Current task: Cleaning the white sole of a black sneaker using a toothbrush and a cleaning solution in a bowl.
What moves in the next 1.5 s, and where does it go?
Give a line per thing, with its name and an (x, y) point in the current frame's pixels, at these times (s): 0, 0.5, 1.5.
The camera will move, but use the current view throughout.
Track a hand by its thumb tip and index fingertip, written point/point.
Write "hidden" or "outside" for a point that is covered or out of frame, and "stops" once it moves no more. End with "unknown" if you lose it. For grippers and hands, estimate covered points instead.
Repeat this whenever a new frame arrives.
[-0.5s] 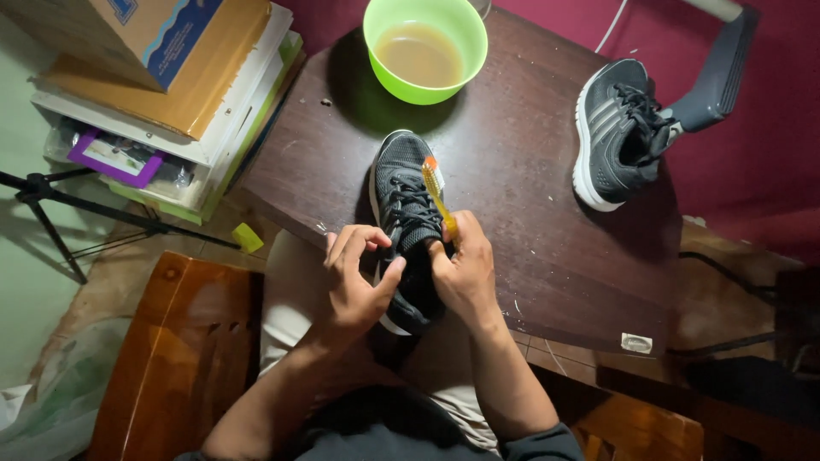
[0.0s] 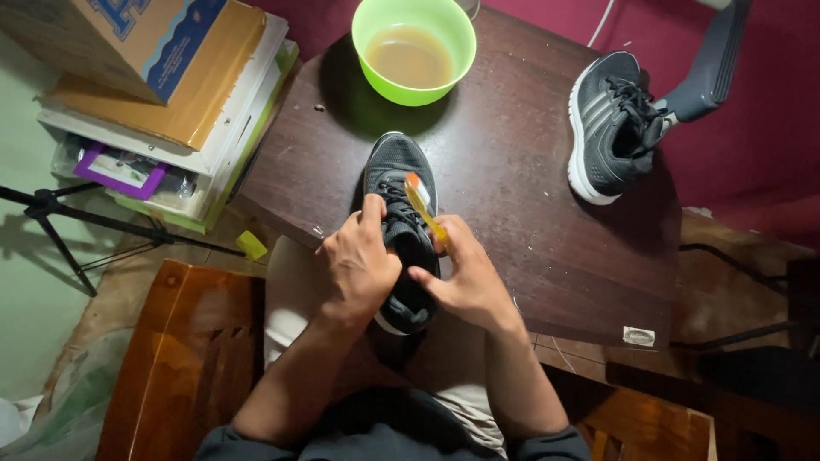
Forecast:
black sneaker with white sole: (402, 233) (405, 228) (406, 217)
yellow-orange toothbrush: (428, 215) (423, 203) (533, 222)
left hand: (384, 244)/(382, 221) (409, 235)/(408, 226) (448, 322)/(424, 298)
right hand: (410, 270)/(439, 257) (426, 254)/(438, 243) (491, 266)/(510, 253)

